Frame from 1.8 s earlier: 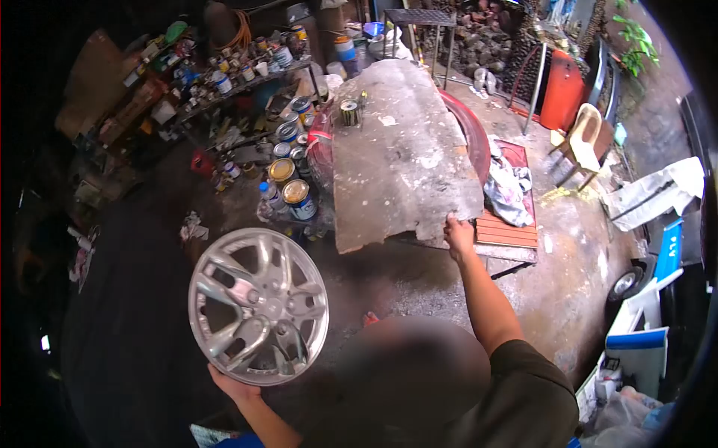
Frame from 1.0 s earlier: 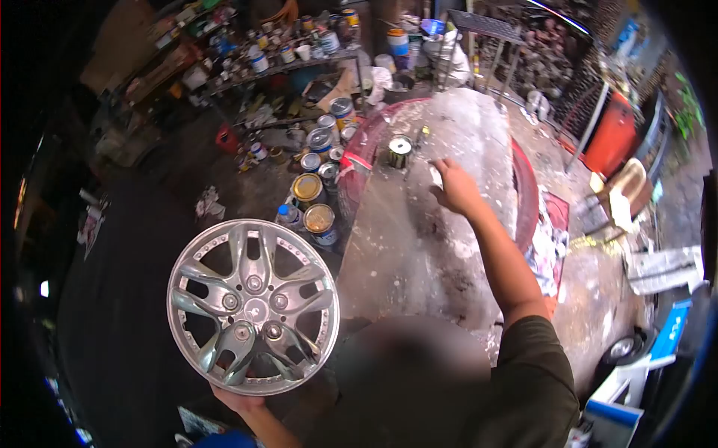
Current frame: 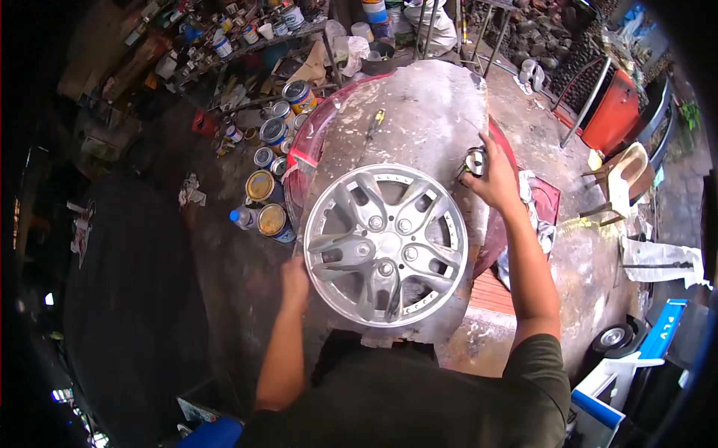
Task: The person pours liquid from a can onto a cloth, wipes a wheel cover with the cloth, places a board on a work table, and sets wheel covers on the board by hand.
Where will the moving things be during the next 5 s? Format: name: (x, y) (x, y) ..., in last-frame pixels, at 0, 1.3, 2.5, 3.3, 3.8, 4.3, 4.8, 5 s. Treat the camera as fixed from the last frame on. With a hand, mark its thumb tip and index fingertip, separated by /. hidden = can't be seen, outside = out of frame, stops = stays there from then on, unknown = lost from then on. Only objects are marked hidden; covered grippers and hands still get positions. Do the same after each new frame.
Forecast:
silver wheel cover: (386, 245) (369, 164) (419, 113) stops
small open metal tin: (475, 164) hidden (409, 186) (228, 187) (222, 187) hidden hidden hidden
yellow and black screwdriver: (374, 127) (259, 131) (221, 197) (207, 288) (236, 216) (269, 173) hidden hidden
left hand: (293, 251)/(311, 255) (263, 155)/(271, 160) (237, 206)/(239, 200) (220, 272)/(217, 265) (235, 219)/(235, 210) (264, 159)/(271, 155) (274, 153)/(276, 137) (303, 179)/(300, 160)
right hand: (468, 175)/(483, 133) (456, 161)/(466, 158) (413, 203)/(426, 163) (241, 197)/(234, 168) (248, 234)/(256, 222) (277, 260)/(284, 242) (381, 350)/(400, 339) (389, 409)/(407, 407)

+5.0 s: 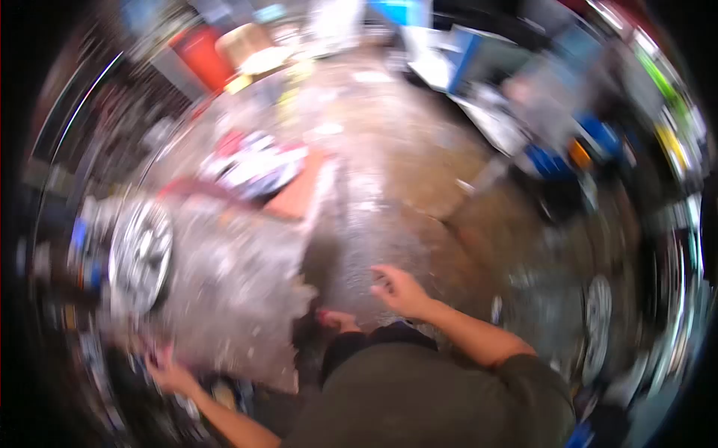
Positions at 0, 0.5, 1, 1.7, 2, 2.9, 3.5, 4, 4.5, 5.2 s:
dark metal stand: hidden (475, 341) (475, 341) (475, 341) (475, 341) (500, 364) (481, 366) hidden hidden hidden
left hand: (157, 351)/(148, 351) (385, 211)/(370, 197) (533, 184)/(533, 176) (580, 218)/(581, 214) (553, 236)/(552, 233) (527, 225)/(525, 222) (522, 228)/(520, 224) (548, 270)/(545, 267) (559, 277)/(556, 275) (555, 297)/(552, 294)
right hand: (374, 290)/(372, 271) (528, 317)/(532, 310) (531, 328)/(530, 329) (510, 332)/(501, 342) (497, 336)/(489, 347) (515, 354)/(519, 369) (497, 369)/(493, 380) (477, 350)/(470, 358) (482, 377)/(473, 375) (485, 412)/(474, 411)

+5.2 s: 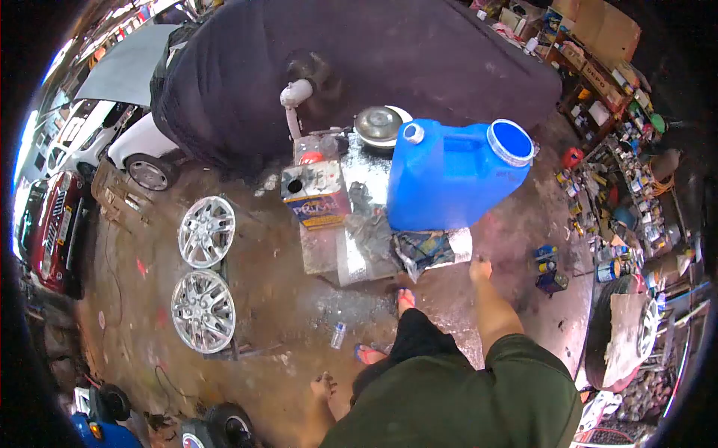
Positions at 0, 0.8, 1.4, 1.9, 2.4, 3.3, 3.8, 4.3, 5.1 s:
small foil-covered metal table: (370, 213) (379, 196) (379, 195) (381, 204) (368, 218) stops
large blue plastic jug: (454, 174) (454, 174) (454, 174) (454, 174) (454, 174) (454, 174) (450, 173) (449, 165) (440, 156)
left hand: (325, 370)/(328, 374) (310, 275)/(324, 276) (311, 269)/(321, 278) (303, 278)/(315, 290) (381, 302)/(379, 314) (319, 406)/(324, 407) (323, 409)/(327, 409) (339, 403)/(343, 405) (348, 397)/(352, 400)
right hand: (476, 254)/(481, 257) (473, 222)/(472, 227) (477, 235)/(475, 240) (479, 240)/(477, 245) (485, 253)/(482, 258) (408, 206)/(404, 199) (453, 130)/(450, 121) (456, 117)/(452, 104) (403, 239)/(369, 221)

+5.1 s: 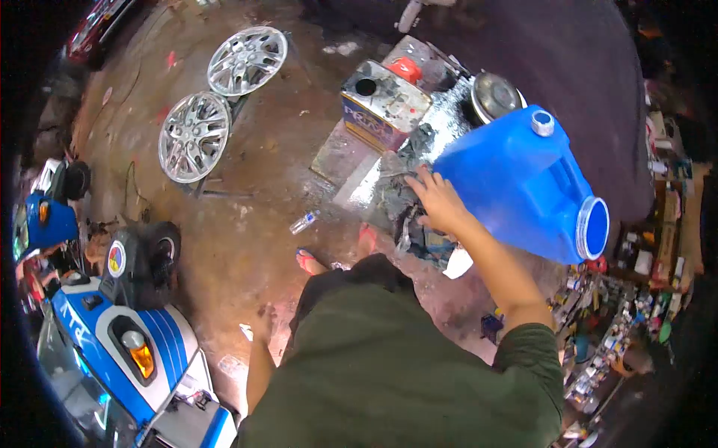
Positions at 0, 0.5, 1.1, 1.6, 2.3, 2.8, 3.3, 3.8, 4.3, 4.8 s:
bundle of dirty grey rags: (413, 218) (416, 217) (408, 231) (416, 235) (474, 245) (519, 325) (591, 290) (576, 219) stops
crumpled grey scrap: hidden hidden hidden hidden hidden (449, 226) (449, 226) (449, 226) (446, 215) (472, 245)
left hand: (269, 304)/(271, 306) (301, 340)/(298, 338) (276, 350)/(275, 349) (297, 369)/(297, 370) (286, 290)/(282, 289) (345, 282)/(337, 278) (353, 293)/(345, 294) (397, 304)/(383, 302) (398, 269)/(389, 263) (427, 154)/(433, 133)
right hand: (425, 222)/(410, 179) (424, 222)/(412, 186) (421, 227)/(404, 193) (406, 212)/(388, 200) (502, 276)/(519, 266) (517, 349)/(526, 349) (598, 306)/(601, 313) (553, 258)/(558, 253) (448, 234)/(445, 209) (475, 255)/(476, 245)

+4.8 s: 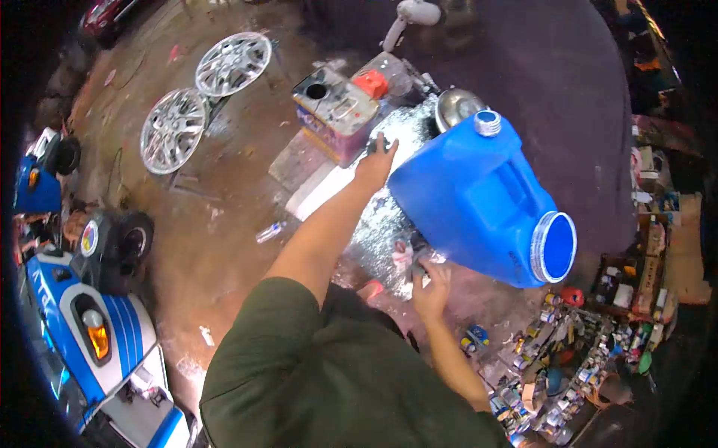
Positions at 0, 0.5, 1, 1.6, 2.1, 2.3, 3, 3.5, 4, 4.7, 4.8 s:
rectangular urethane thinner can: (334, 114) (334, 114) (334, 114) (334, 114) (334, 114) (334, 114) (336, 112) (339, 262) (419, 367) (427, 382) (431, 379)
crumpled grey scrap: (422, 263) (413, 292) hidden hidden hidden hidden hidden hidden hidden hidden hidden
small dark scrap: (378, 146) (400, 273) hidden hidden hidden hidden hidden hidden hidden hidden hidden
left hand: (382, 166)/(391, 145) (416, 280)/(414, 276) (382, 273)/(378, 268) (351, 285)/(346, 279) (264, 244)/(262, 237) (244, 234)/(242, 227) (302, 113)/(329, 65) (308, 273)/(351, 207) (290, 325)/(299, 306) (356, 287)/(353, 287) (359, 286)/(353, 284)
right hand: (421, 273)/(423, 261) (426, 300)/(435, 282) (540, 286)/(552, 275) (413, 277)/(420, 265) (400, 239)/(402, 234) (399, 219)/(403, 219) (356, 242)/(370, 227) (346, 312)/(398, 258) (413, 373)/(422, 387) (427, 381)/(410, 391) (432, 377)/(416, 390)

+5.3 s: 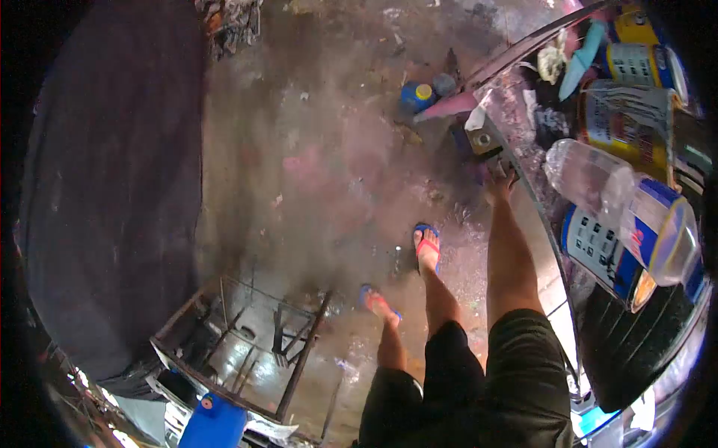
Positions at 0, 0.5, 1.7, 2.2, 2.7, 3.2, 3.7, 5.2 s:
paint-spattered grey board: (650, 356) (650, 356) (650, 356) (650, 356) (637, 380) (622, 351) (648, 356) (657, 248)
left hand: (335, 425)/(338, 421) (326, 426)/(331, 421) (405, 404)/(398, 392) (528, 430)/(521, 410) outside/(545, 444) unknown
right hand: (477, 191)/(494, 172) (458, 236)/(486, 224) (500, 381)/(497, 379) (564, 390)/(560, 385) (582, 434)/(577, 426) (592, 426)/(590, 425) (650, 382)/(652, 377) unknown

